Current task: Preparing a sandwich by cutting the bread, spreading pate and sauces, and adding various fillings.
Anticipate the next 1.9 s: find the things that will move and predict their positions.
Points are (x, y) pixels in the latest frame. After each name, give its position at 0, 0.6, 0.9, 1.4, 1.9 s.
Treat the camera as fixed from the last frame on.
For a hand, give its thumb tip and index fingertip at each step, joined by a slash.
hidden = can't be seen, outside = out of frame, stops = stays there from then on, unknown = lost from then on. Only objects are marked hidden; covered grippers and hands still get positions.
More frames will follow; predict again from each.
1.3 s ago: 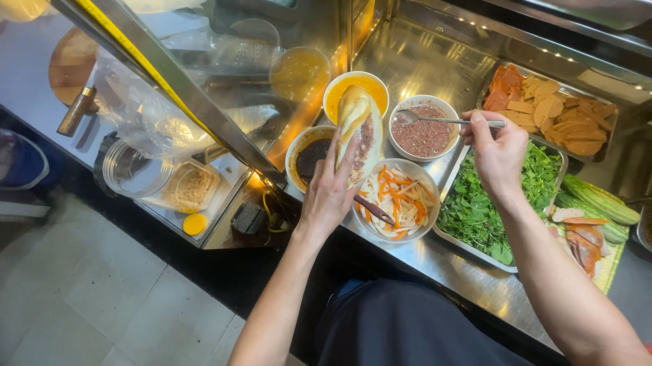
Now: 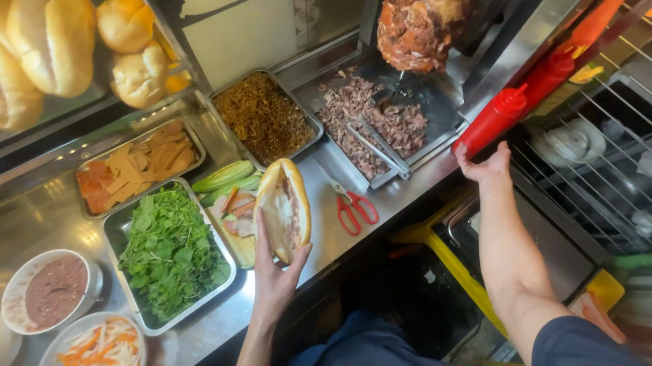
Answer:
split baguette roll: (284, 210) (317, 193) (296, 199) (284, 210) (275, 219)
red squeeze bottle: (491, 121) (414, 139) (354, 173) (343, 152) (336, 136)
left hand: (307, 245)/(256, 208) (340, 222)/(292, 192) (323, 229)/(271, 202) (315, 240)/(258, 213) (307, 253)/(248, 221)
right hand: (508, 140)/(462, 147) (429, 131)/(416, 122) (345, 195)/(353, 167) (323, 165)/(342, 136) (328, 144)/(342, 124)

